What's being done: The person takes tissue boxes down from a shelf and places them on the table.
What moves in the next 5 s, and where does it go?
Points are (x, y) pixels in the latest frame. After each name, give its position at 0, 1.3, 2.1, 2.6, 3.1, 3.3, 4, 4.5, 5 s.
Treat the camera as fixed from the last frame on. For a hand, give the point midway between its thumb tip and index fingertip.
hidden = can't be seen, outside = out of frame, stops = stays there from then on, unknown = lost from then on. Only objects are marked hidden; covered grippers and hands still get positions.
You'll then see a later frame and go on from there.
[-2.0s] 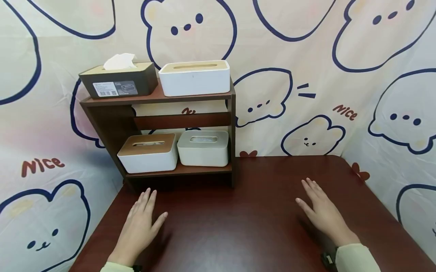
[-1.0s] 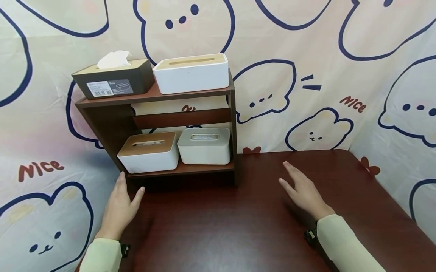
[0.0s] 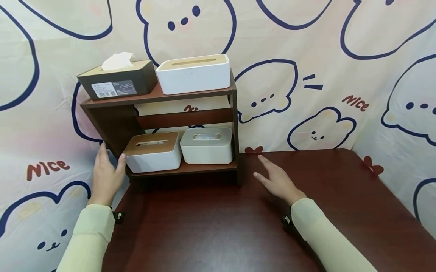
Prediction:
brown wooden shelf: (172, 130) (172, 130) (172, 130) (172, 131) (172, 131) (172, 132) (173, 131) (182, 132) (193, 131)
white tissue box with light wood lid: (193, 74) (193, 74) (193, 74) (193, 74) (193, 74) (193, 74) (193, 74) (207, 75) (219, 74)
left hand: (108, 148) (108, 142) (106, 142) (107, 143) (108, 144) (107, 144) (110, 146) (119, 147) (130, 145)
right hand: (252, 164) (235, 167) (231, 165) (233, 163) (233, 164) (233, 164) (234, 165) (242, 165) (250, 165)

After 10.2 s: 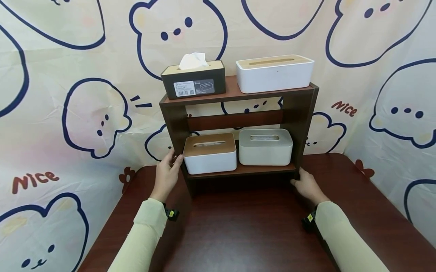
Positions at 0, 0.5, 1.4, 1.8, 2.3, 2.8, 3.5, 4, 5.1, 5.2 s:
left hand: (175, 150) (179, 158) (183, 176) (185, 182) stops
right hand: (289, 172) (290, 179) (296, 167) (300, 163) (305, 153) (311, 149) (313, 141) (314, 131) (316, 109) (315, 107)

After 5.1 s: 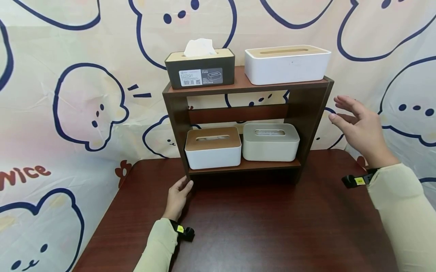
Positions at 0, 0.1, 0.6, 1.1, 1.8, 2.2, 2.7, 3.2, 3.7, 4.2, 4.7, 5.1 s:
white tissue box with light wood lid: (287, 64) (287, 64) (287, 64) (287, 64) (287, 64) (287, 64) (286, 66) (288, 67) (290, 67) (290, 68) (293, 69) (294, 70)
right hand: (329, 105) (329, 102) (330, 86) (331, 68) (316, 59) (307, 60) (292, 62) (295, 68) (298, 72) (297, 72) (301, 73) (303, 75)

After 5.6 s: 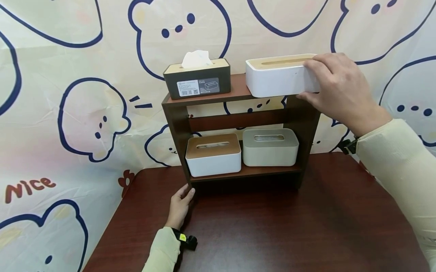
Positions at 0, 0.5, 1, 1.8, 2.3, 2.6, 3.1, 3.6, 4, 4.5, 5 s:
white tissue box with light wood lid: (290, 76) (297, 74) (303, 75) (312, 78) (319, 81) (327, 82) (335, 84) (342, 86) (348, 87) (354, 89) (359, 94)
right hand: (299, 80) (306, 79) (314, 81) (327, 87) (337, 91) (347, 92) (357, 90) (364, 90) (370, 92) (376, 95) (383, 100)

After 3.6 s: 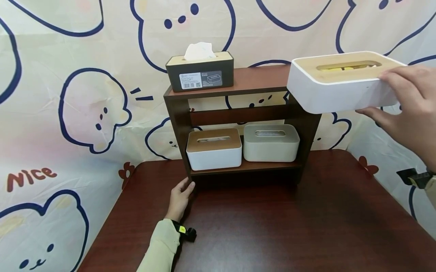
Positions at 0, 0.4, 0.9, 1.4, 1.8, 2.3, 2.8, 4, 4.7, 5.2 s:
white tissue box with light wood lid: (347, 82) (354, 84) (359, 86) (365, 91) (366, 95) (368, 102) (372, 109) (372, 127) (367, 136) (364, 141)
right hand: (370, 87) (377, 90) (383, 93) (389, 97) (389, 102) (389, 109) (393, 116) (394, 132) (389, 145) (384, 151)

